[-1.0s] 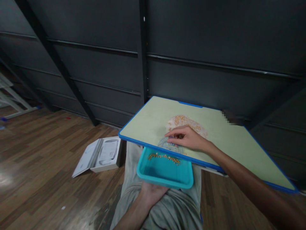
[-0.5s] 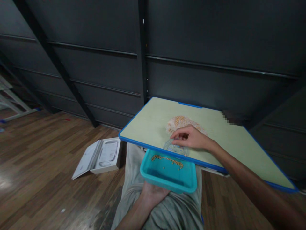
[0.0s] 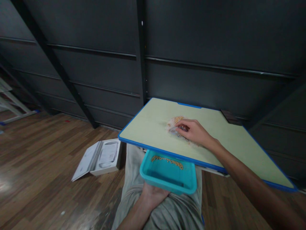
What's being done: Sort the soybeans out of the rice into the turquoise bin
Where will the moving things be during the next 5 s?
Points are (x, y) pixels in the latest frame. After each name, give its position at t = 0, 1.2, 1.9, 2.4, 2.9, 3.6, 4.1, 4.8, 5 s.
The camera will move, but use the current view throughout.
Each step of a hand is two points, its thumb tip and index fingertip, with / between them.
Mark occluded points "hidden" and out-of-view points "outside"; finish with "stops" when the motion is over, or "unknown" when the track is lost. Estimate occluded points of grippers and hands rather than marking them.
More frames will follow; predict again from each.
clear plastic protractor: (178, 132) (176, 133) (176, 133) (177, 137) (175, 140) (174, 143) (174, 144) (175, 146) (175, 146)
right hand: (176, 130)/(173, 130) (176, 128)/(173, 129) (175, 129)/(172, 129) (173, 133)/(170, 132) (171, 137)/(168, 136) (170, 139)/(168, 138) (169, 141)/(168, 140) (169, 144)/(169, 142) (169, 144)/(169, 142)

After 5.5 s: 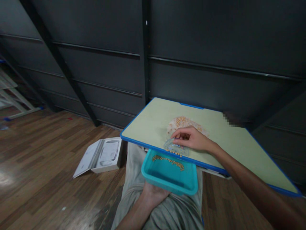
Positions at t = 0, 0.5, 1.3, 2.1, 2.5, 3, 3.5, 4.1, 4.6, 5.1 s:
clear plastic protractor: (176, 147) (175, 148) (179, 137) (174, 139) (176, 133) (179, 132) (182, 129) (181, 128) (178, 130) (176, 131)
left hand: (162, 158)/(171, 153) (165, 161)/(171, 153) (164, 165)/(171, 157) (164, 164)/(171, 159) (162, 165)/(170, 158) (163, 167)/(169, 164) (162, 165)/(170, 161) (164, 165)/(171, 158) stops
right hand: (170, 145)/(171, 142) (171, 145)/(171, 143) (177, 133)/(175, 133) (170, 135)/(169, 135) (173, 129)/(171, 128) (179, 128)/(178, 128) (183, 125)/(180, 124) (181, 123)/(177, 123) (178, 125)/(174, 127) (176, 127)/(173, 127)

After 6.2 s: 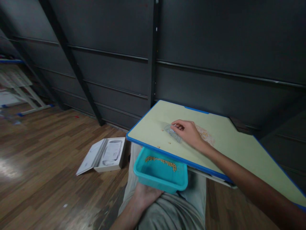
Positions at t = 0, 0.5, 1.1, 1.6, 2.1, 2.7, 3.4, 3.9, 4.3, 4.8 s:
turquoise plastic bin: (161, 170) (153, 166) (158, 168) (161, 170) (158, 168) (159, 169) (178, 180) (176, 179) (174, 177) (175, 177)
clear plastic protractor: (172, 132) (154, 118) (164, 134) (166, 135) (155, 143) (164, 141) (196, 122) (197, 126) (200, 124) (196, 128)
left hand: (153, 163)/(166, 159) (143, 160)/(157, 156) (151, 161)/(164, 157) (152, 161)/(165, 159) (148, 161)/(159, 158) (150, 160)/(163, 159) (173, 175)/(176, 168) (170, 171)/(176, 164) (170, 171)/(174, 165) (170, 170)/(174, 166)
right hand: (172, 127)/(170, 127) (155, 116)/(153, 116) (165, 132)/(163, 134) (166, 134)/(164, 135) (154, 140)/(152, 141) (161, 137)/(159, 138) (195, 117)/(195, 118) (195, 121)/(194, 122) (200, 118)/(198, 116) (196, 122)/(193, 122)

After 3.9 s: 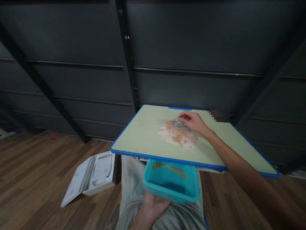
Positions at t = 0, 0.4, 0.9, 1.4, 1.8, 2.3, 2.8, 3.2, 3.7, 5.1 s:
clear plastic protractor: (180, 124) (184, 121) (181, 126) (180, 126) (178, 124) (177, 129) (176, 131) (176, 131) (175, 135) (173, 143)
left hand: (164, 174)/(168, 165) (163, 174)/(167, 167) (162, 173)/(167, 168) (161, 174)/(167, 168) (162, 173)/(167, 168) (162, 174)/(167, 167) (161, 173)/(167, 166) (162, 173)/(167, 166) (161, 171)/(167, 165) (159, 169)/(167, 162)
right hand: (178, 119)/(178, 121) (183, 116)/(180, 115) (180, 121)/(177, 121) (179, 120)/(177, 121) (176, 120)/(174, 122) (174, 124)/(171, 126) (174, 127)/(171, 129) (174, 127)/(170, 128) (173, 130)/(169, 133) (168, 140)/(167, 141)

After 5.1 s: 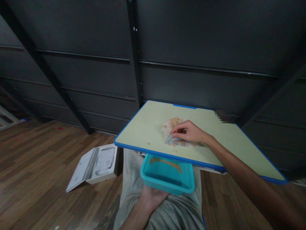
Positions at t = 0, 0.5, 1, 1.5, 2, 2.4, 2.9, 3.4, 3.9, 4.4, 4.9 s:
clear plastic protractor: (176, 141) (175, 143) (173, 149) (175, 142) (175, 135) (175, 135) (173, 136) (173, 139) (172, 141) (171, 144) (169, 148)
right hand: (171, 137)/(170, 137) (170, 140)/(169, 140) (169, 150)/(168, 146) (170, 138)/(170, 138) (176, 132)/(174, 132) (174, 132)/(173, 132) (172, 133)/(169, 134) (169, 136)/(168, 135) (167, 138)/(166, 137) (166, 141)/(165, 140) (164, 147)/(163, 145)

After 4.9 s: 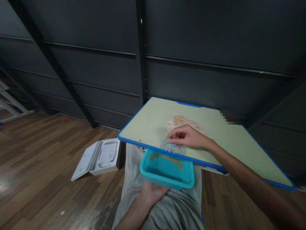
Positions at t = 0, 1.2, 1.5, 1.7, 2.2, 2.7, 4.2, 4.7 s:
clear plastic protractor: (173, 146) (177, 131) (176, 132) (176, 132) (176, 133) (176, 136) (176, 141) (174, 143)
left hand: (161, 163)/(167, 154) (160, 164)/(166, 161) (160, 164)/(166, 161) (161, 165)/(166, 162) (159, 163)/(167, 160) (160, 164)/(167, 161) (159, 161)/(167, 154) (158, 160)/(167, 155)
right hand: (167, 144)/(166, 142) (175, 127)/(172, 127) (175, 129)/(172, 129) (175, 128)/(172, 128) (173, 129)/(171, 129) (172, 132)/(170, 131) (171, 139)/(171, 137) (169, 140)/(168, 137)

